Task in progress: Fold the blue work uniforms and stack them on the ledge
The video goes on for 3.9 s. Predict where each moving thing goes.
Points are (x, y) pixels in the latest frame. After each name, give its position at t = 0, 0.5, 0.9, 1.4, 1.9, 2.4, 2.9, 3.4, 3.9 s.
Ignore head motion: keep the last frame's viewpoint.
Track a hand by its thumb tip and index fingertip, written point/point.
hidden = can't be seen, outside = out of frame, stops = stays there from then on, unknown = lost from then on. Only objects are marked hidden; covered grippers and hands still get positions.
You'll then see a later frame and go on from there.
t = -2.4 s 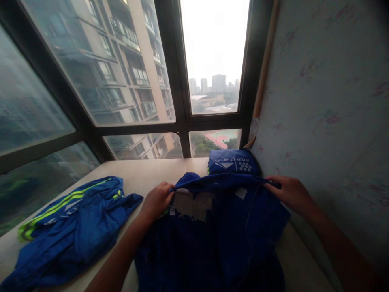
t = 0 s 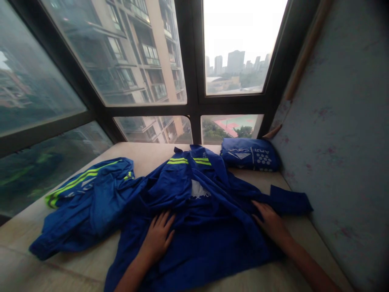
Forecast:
left hand: (171, 230)/(176, 215) (196, 282)/(201, 267) unknown
right hand: (255, 214)/(250, 203) (266, 231)/(264, 226) (200, 253)/(194, 255) (206, 242)/(204, 243) (205, 256)/(200, 255) (208, 255)/(203, 255) (207, 255)/(202, 256) (207, 268)/(198, 257) (208, 261)/(203, 263)

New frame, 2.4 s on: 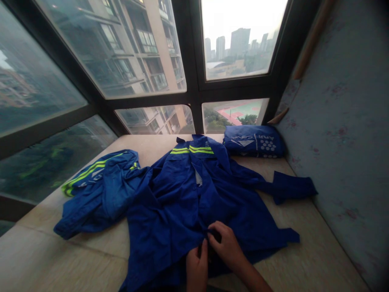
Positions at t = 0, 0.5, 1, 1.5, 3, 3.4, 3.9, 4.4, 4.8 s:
left hand: (208, 238)/(210, 255) (206, 239)/(208, 249) (206, 239)/(207, 246) (206, 238)/(208, 258) (200, 242)/(204, 253) (204, 249)/(207, 263) (193, 221)/(198, 217) (198, 220)/(200, 220) (201, 218)/(203, 218)
right hand: (211, 234)/(207, 234) (210, 234)/(206, 235) (210, 245)/(202, 236) (211, 239)/(207, 241) (211, 240)/(208, 244) (210, 236)/(211, 244) (203, 222)/(202, 220) (210, 222)/(205, 217) (207, 226)/(202, 216)

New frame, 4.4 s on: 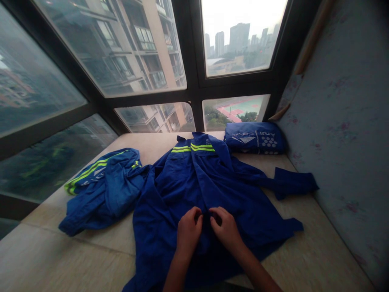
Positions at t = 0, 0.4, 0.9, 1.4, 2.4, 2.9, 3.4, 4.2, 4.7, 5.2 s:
left hand: (200, 215)/(203, 216) (203, 213)/(205, 213) (205, 211)/(205, 213) (203, 213)/(204, 213) (204, 217)/(204, 214) (205, 217)/(205, 214) (195, 207)/(199, 202) (193, 189)/(198, 184) (198, 189)/(199, 189) (197, 186)/(199, 186)
right hand: (213, 217)/(207, 212) (209, 221)/(205, 211) (210, 219)/(204, 214) (209, 213)/(207, 217) (208, 216)/(207, 218) (209, 214)/(207, 218) (208, 201)/(207, 204) (205, 188)/(201, 184) stops

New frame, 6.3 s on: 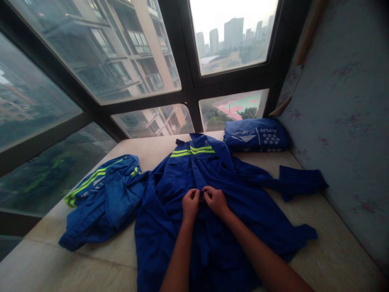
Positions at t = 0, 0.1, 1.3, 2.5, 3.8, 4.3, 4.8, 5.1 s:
dark blue work jacket with neon chest stripes: (205, 213) (205, 212) (204, 214) (207, 221) stops
left hand: (200, 189)/(201, 191) (200, 190)/(200, 192) (200, 193)/(201, 193) (198, 186)/(200, 184) (201, 183)/(201, 184) (196, 183)/(195, 183) (202, 185)/(203, 185) (201, 186)/(202, 184)
right hand: (205, 193)/(201, 191) (204, 193)/(201, 192) (205, 193)/(203, 195) (203, 188)/(201, 185) (206, 186)/(203, 182) (208, 185)/(205, 180) (207, 185)/(204, 181) (205, 186)/(202, 183)

